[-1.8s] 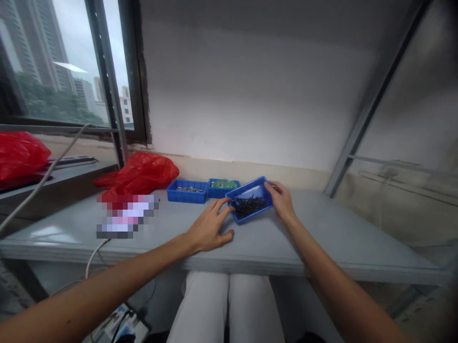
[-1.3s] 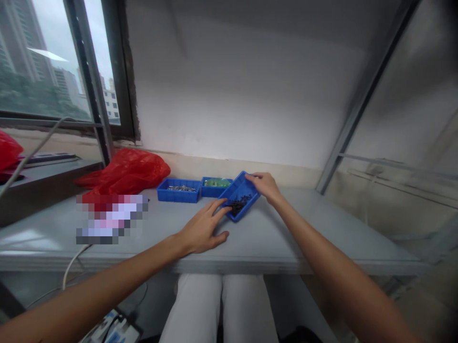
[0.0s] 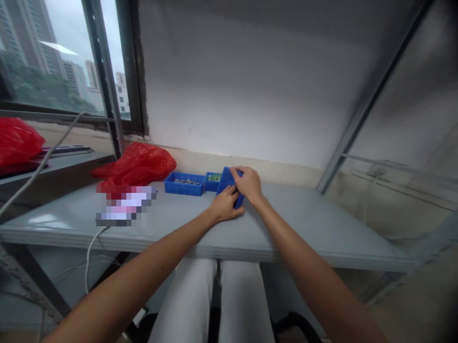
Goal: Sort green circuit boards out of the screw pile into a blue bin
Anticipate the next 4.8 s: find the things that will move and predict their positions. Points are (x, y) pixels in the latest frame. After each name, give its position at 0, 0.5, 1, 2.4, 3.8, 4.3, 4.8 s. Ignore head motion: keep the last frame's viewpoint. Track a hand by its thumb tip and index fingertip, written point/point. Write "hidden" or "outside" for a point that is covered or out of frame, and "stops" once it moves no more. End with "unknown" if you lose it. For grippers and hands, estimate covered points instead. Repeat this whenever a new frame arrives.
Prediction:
blue plastic bin: (230, 185) (229, 182) (230, 180) (231, 180) (264, 186) (262, 188) (258, 190)
left hand: (243, 206)/(244, 196) (240, 210)/(242, 196) (238, 206)/(238, 195) (233, 209)/(233, 197) (234, 207)/(232, 207) (221, 193)/(222, 193) (220, 200)/(223, 201)
right hand: (231, 167)/(231, 169) (236, 180)/(241, 170) (233, 181)/(241, 174) (231, 183)/(238, 178) (264, 185)/(285, 193) (261, 183)/(278, 189) (247, 186)/(244, 191)

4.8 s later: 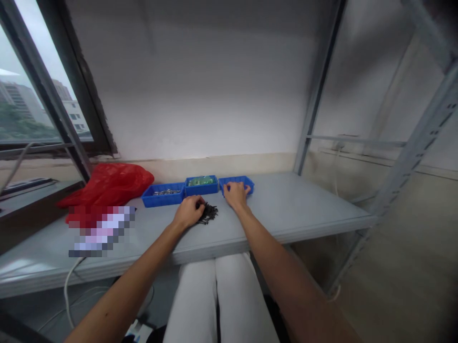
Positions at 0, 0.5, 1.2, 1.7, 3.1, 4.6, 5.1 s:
left hand: (202, 204)/(205, 204) (202, 203)/(205, 202) (198, 210)/(202, 204) (188, 212)/(193, 205) (199, 220)/(203, 207) (203, 211)/(201, 200) (197, 213)/(196, 200)
right hand: (226, 185)/(226, 190) (222, 182)/(221, 182) (204, 209)/(202, 207) (213, 204)/(208, 203) (208, 219)/(206, 209) (206, 217)/(206, 203) (201, 222)/(205, 205)

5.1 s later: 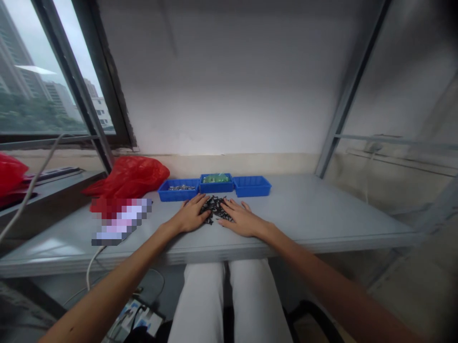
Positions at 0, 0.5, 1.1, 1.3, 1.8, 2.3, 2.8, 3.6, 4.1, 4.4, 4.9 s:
left hand: (211, 211)/(210, 197) (217, 211)/(216, 200) (218, 211)/(218, 199) (217, 210)/(217, 201) (216, 214)/(215, 201) (218, 213)/(216, 195) (221, 221)/(217, 202) (220, 213)/(214, 198) (218, 219)/(212, 200) unknown
right hand: (216, 222)/(219, 203) (216, 223)/(217, 201) (215, 216)/(215, 199) (216, 216)/(216, 201) (218, 228)/(218, 202) (228, 207)/(226, 191) (224, 228)/(223, 204) (216, 219)/(217, 200) (211, 217)/(213, 198) (215, 219)/(215, 201) (212, 207)/(213, 193)

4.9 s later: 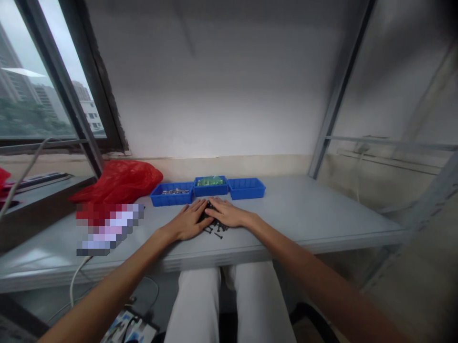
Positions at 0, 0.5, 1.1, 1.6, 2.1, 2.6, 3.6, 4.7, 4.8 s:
left hand: (213, 219)/(210, 201) (230, 229)/(224, 200) (176, 193)/(172, 184) (195, 214)/(193, 207) (207, 239)/(202, 206) (222, 228)/(217, 196) (221, 219)/(217, 196) (201, 233)/(201, 208) (199, 230)/(196, 213)
right hand: (206, 211)/(208, 196) (225, 191)/(221, 184) (248, 182)/(236, 179) (214, 234)/(213, 235) (234, 236)/(231, 204) (211, 207)/(212, 191) (219, 193)/(214, 190) (211, 189)/(206, 194) (207, 193)/(205, 199)

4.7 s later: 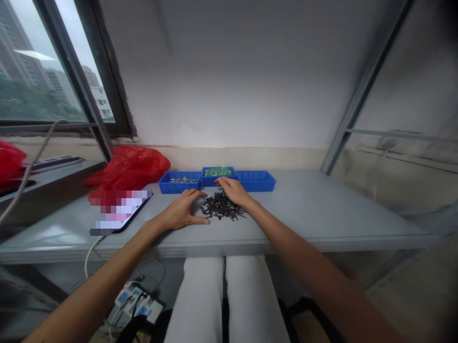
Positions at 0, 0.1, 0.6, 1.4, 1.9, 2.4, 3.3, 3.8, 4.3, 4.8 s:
blue plastic bin: (180, 182) (180, 182) (180, 182) (180, 182) (181, 182) (178, 181) (230, 174) (225, 178) (227, 176) (228, 180)
pile of silver screws: (182, 180) (182, 180) (182, 180) (182, 180) (184, 180) (180, 181) (233, 176) (235, 184) (236, 181) (237, 186)
left hand: (209, 223)/(208, 198) (206, 219)/(203, 202) (213, 214)/(207, 205) (201, 205)/(198, 206) (171, 174)/(161, 177) (164, 179)/(162, 177) (218, 180)/(212, 172) (239, 197)/(237, 177) (240, 194)/(237, 177) (240, 198)/(238, 176)

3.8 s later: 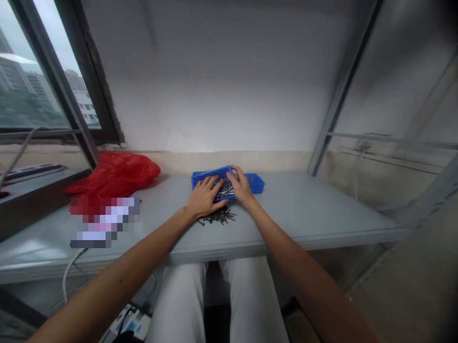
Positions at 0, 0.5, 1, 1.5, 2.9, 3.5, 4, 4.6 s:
left hand: (228, 201)/(225, 181) (228, 198)/(225, 182) (229, 202)/(226, 181) (228, 203)/(225, 181) (220, 201)/(218, 192) (218, 201)/(214, 196) (217, 200)/(214, 196) (214, 201)/(213, 199)
right hand: (227, 172)/(226, 168) (230, 170)/(230, 165) (231, 177)/(233, 168) (229, 180)/(230, 170) stops

